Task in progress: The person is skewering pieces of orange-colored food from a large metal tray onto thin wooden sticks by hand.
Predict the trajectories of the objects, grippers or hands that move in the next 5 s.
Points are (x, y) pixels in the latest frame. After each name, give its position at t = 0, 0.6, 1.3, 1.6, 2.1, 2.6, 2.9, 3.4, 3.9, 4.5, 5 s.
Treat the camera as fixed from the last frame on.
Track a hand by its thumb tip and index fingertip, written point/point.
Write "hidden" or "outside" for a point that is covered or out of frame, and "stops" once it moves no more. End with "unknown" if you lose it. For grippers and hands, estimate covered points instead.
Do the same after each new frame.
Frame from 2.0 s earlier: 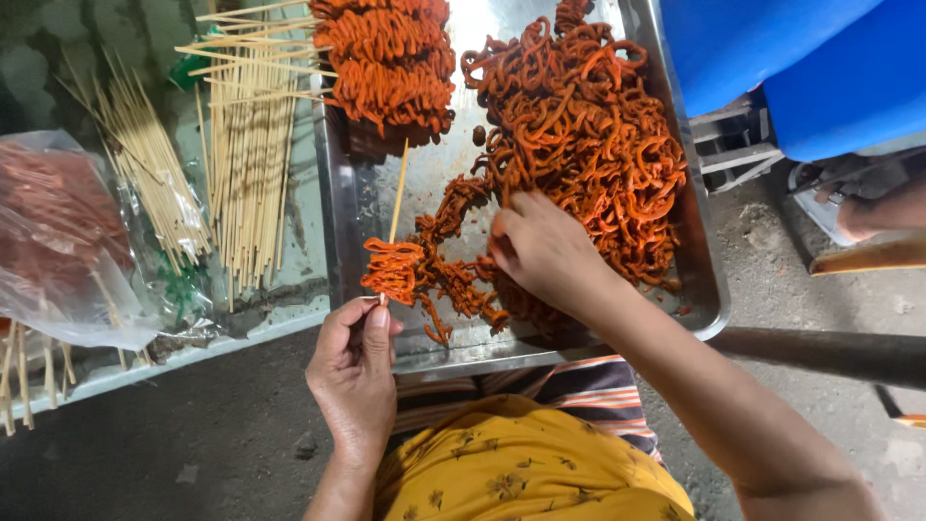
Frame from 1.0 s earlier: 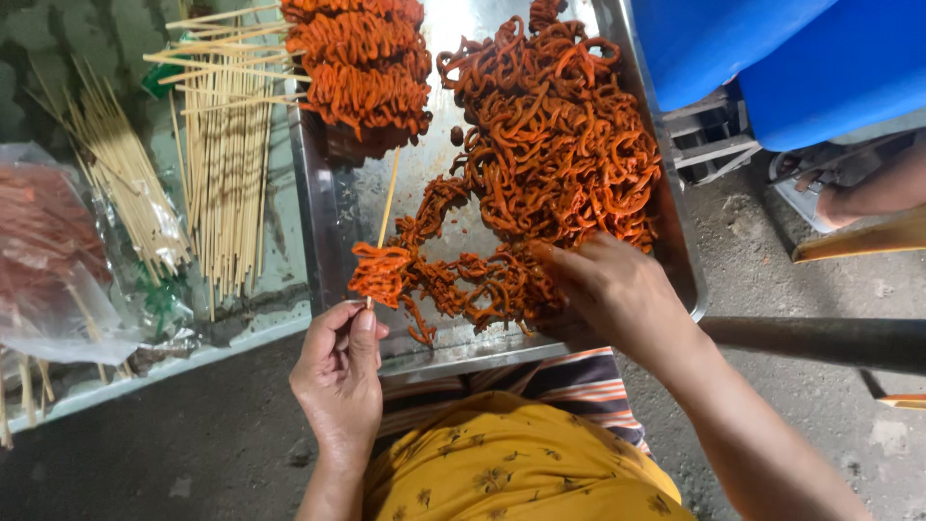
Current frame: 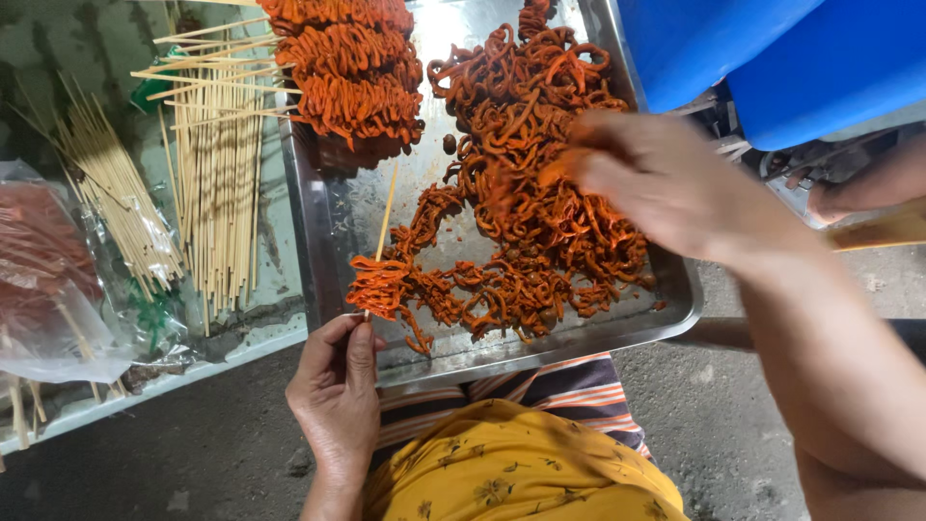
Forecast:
wooden skewer with orange food: (378, 275) (380, 283) (431, 293) (442, 300) (463, 315) (460, 322) (456, 319) (459, 324) (460, 318) (451, 317) (460, 327)
short orange food strand: (561, 169) (547, 254) (521, 257) (523, 265) (534, 249) (521, 252) (513, 246) (527, 237) (517, 241) (512, 246) (533, 260)
left hand: (367, 334)/(363, 320) (368, 341)/(360, 323) (404, 337)/(398, 324) (412, 343)/(405, 329) (426, 358)/(422, 344) (423, 361)/(418, 346) (422, 362)/(415, 346) (427, 367)/(420, 352) (426, 360)/(419, 345) (417, 361)/(412, 343) (422, 366)/(417, 350)
right hand: (578, 158)/(582, 176) (565, 233)/(531, 227) (527, 263)/(519, 246) (536, 256)/(521, 246) (554, 239)/(536, 230) (541, 253)/(529, 240) (564, 240)/(560, 225) (561, 222)/(536, 218) (546, 239)/(534, 228) (536, 249)/(532, 234) (546, 239)/(513, 232)

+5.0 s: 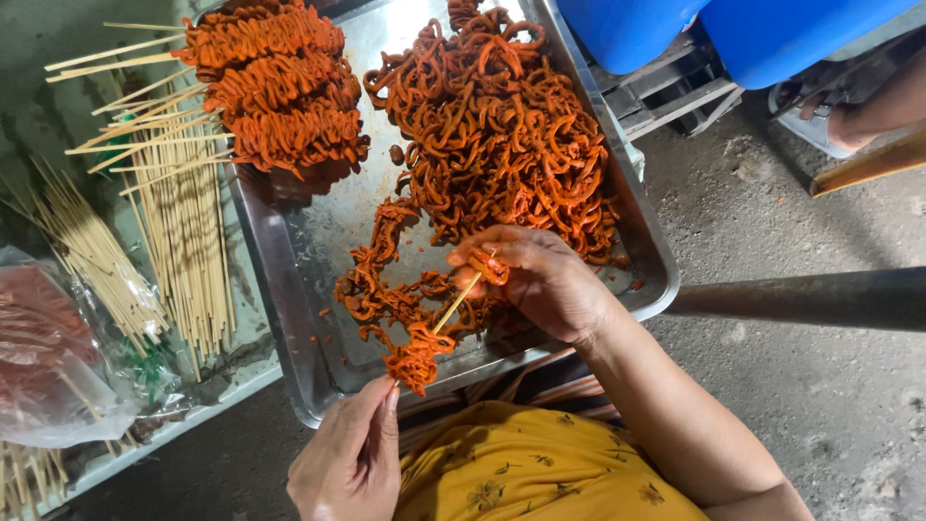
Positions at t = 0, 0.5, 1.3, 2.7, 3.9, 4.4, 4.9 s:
wooden skewer with orange food: (425, 344) (413, 341) (430, 316) (310, 282) (311, 287) (325, 284) (331, 277)
short orange food strand: (488, 266) (474, 258) (460, 272) (310, 266) (310, 267) (325, 262) (331, 261)
left hand: (391, 389)/(382, 375) (382, 386)/(372, 373) (402, 363)/(399, 345) (313, 348)/(306, 337) (312, 350)/(308, 337) (324, 348)/(316, 334) (330, 347)/(324, 331)
right hand: (496, 244)/(465, 241) (501, 244)/(492, 232) (482, 270)/(477, 252) (586, 295)/(576, 269) (414, 246)/(368, 212) (512, 263)/(502, 242) (504, 274)/(488, 254)

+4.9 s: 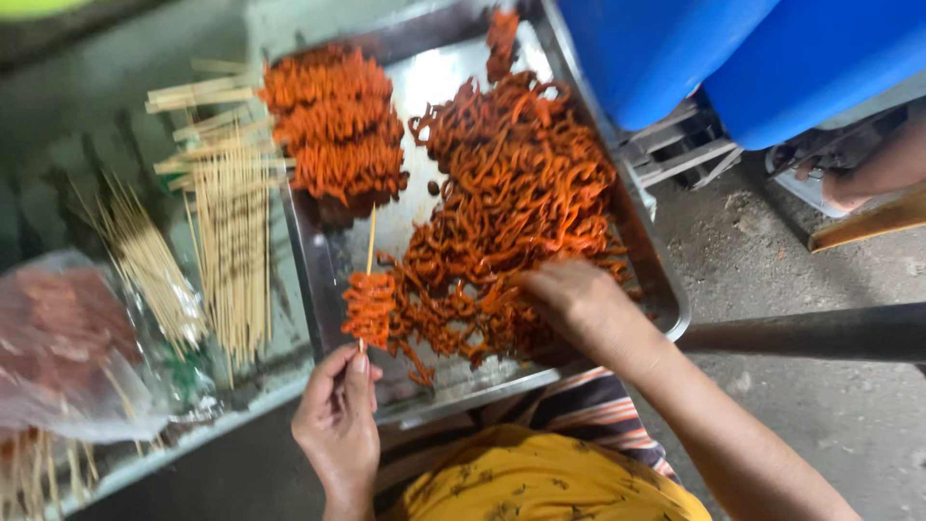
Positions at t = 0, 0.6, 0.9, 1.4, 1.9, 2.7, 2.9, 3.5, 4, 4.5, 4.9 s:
wooden skewer with orange food: (369, 297) (372, 302) (363, 291) (365, 296) (367, 298) (377, 302) (413, 329) (445, 340) stops
short orange food strand: (370, 282) (374, 289) (365, 274) (366, 278) (369, 281) (380, 288) (422, 317) (455, 329) (451, 333) (446, 335) (454, 329)
long orange food strand: hidden hidden hidden hidden (472, 311) (488, 315) (495, 292) (511, 288) (509, 285) (503, 290) (499, 289)
left hand: (363, 361)/(358, 347) (366, 364)/(362, 352) (355, 357)/(350, 342) (357, 357)/(351, 345) (358, 359)/(352, 347) (364, 368)/(355, 350) (380, 388)/(374, 372) (400, 389)/(393, 375) (394, 393)/(390, 378) (392, 402)/(384, 386) (398, 403)/(393, 386)
right hand: (531, 302)/(518, 283) (513, 300)/(509, 290) (582, 268)/(581, 252) (482, 336)/(457, 305) (490, 315)/(475, 294) (498, 292)/(483, 281) (521, 282)/(510, 261) (528, 259)/(510, 247) (524, 262)/(515, 245) (514, 270)/(511, 251) (503, 271)/(492, 241)

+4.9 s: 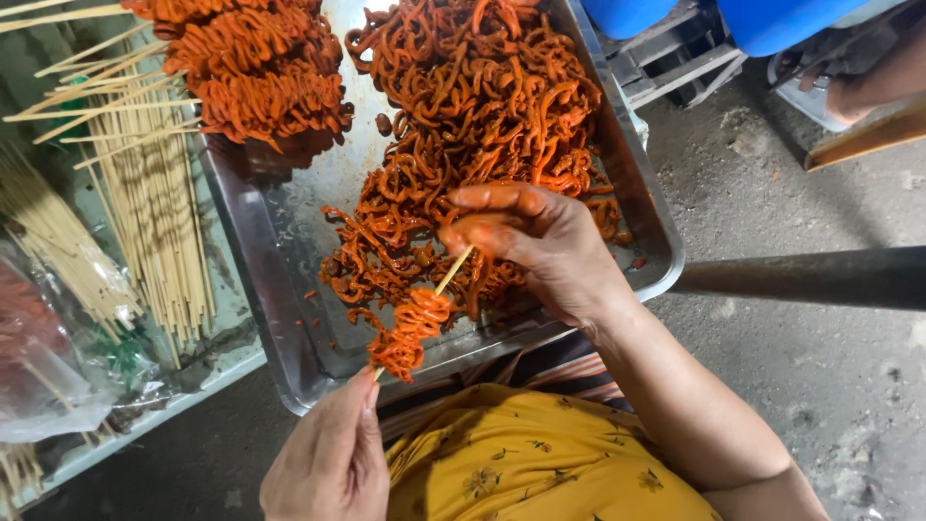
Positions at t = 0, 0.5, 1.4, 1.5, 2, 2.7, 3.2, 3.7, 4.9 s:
wooden skewer with orange food: (415, 323) (371, 323) (413, 320) (409, 321) (398, 315) (415, 318) (415, 319) (411, 327) (411, 331)
short orange food strand: (428, 304) (380, 307) (425, 306) (420, 306) (408, 299) (425, 304) (425, 305) (423, 310) (424, 314)
long orange food strand: (476, 256) (456, 244) (485, 245) (482, 245) (472, 238) (478, 239) (473, 238) (472, 246) (475, 259)
left hand: (371, 391)/(362, 375) (333, 395)/(320, 376) (370, 385)/(358, 367) (369, 383)/(356, 365) (357, 374)/(345, 364) (374, 377)/(363, 367) (375, 384)/(364, 364) (363, 385)/(354, 364) (361, 388)/(354, 373)
right hand: (478, 235)/(465, 199) (501, 268)/(496, 249) (513, 228)/(494, 206) (512, 229)/(491, 210) (511, 227)/(504, 192) (497, 242)/(476, 220) (496, 245)/(472, 223) (498, 245)/(479, 233) (504, 236)/(485, 219)

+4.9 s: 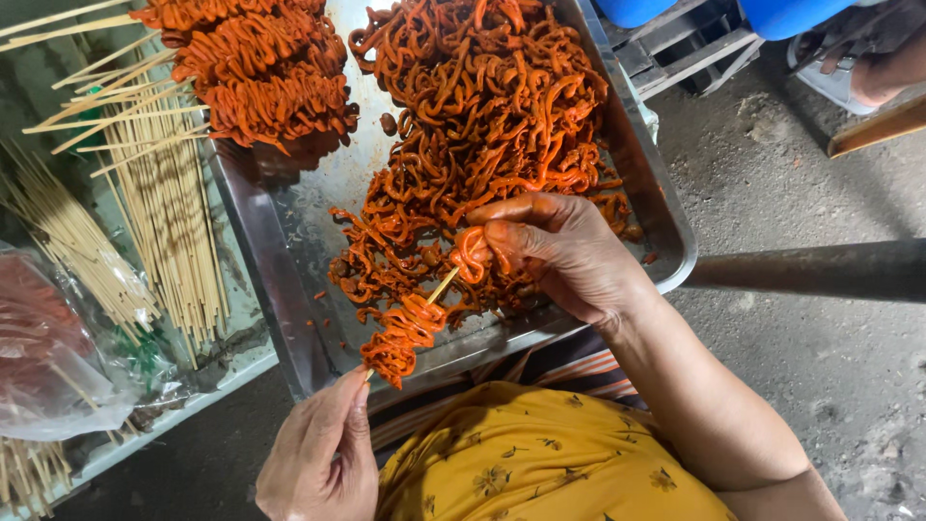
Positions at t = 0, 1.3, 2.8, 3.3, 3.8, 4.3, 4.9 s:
long orange food strand: (473, 253) (452, 250) (463, 245) (471, 250) (469, 257) (468, 250) (474, 264)
right hand: (502, 229)/(483, 212) (492, 281)/(482, 248) (525, 210)/(519, 201) (511, 225)/(502, 207) (504, 242)/(496, 221) (509, 229)/(493, 221) (507, 253)/(492, 232)

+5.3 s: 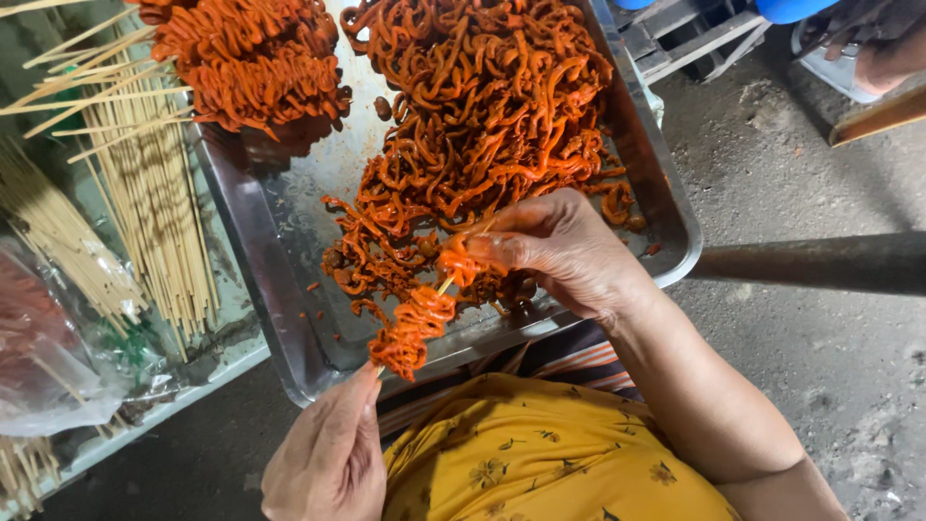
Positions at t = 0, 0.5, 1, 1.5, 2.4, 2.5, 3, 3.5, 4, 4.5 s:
wooden skewer with orange food: (420, 318) (397, 313) (418, 311) (425, 315) (409, 311) (410, 311) (410, 311) (412, 314) (412, 308) (405, 309)
short orange food strand: (433, 301) (409, 298) (428, 296) (437, 301) (420, 294) (422, 295) (421, 295) (423, 299) (423, 294) (411, 299)
long orange food strand: (462, 260) (445, 250) (469, 245) (475, 249) (466, 240) (465, 243) (461, 248) (463, 251) (459, 245) (452, 236)
left hand: (371, 386)/(361, 363) (353, 376)/(337, 360) (372, 374)/(357, 359) (376, 375)/(365, 360) (365, 375)/(352, 356) (364, 374)/(352, 357) (362, 377)/(351, 358) (363, 375)/(353, 359) (367, 374)/(355, 355) (361, 376)/(350, 362)
right hand: (489, 249)/(473, 232) (533, 238)/(535, 211) (533, 202)/(519, 188) (519, 204)/(503, 196) (520, 203)/(501, 190) (517, 206)/(503, 190) (512, 220)/(504, 199) (506, 228)/(499, 210) (499, 228)/(493, 193) (518, 209)/(498, 216)

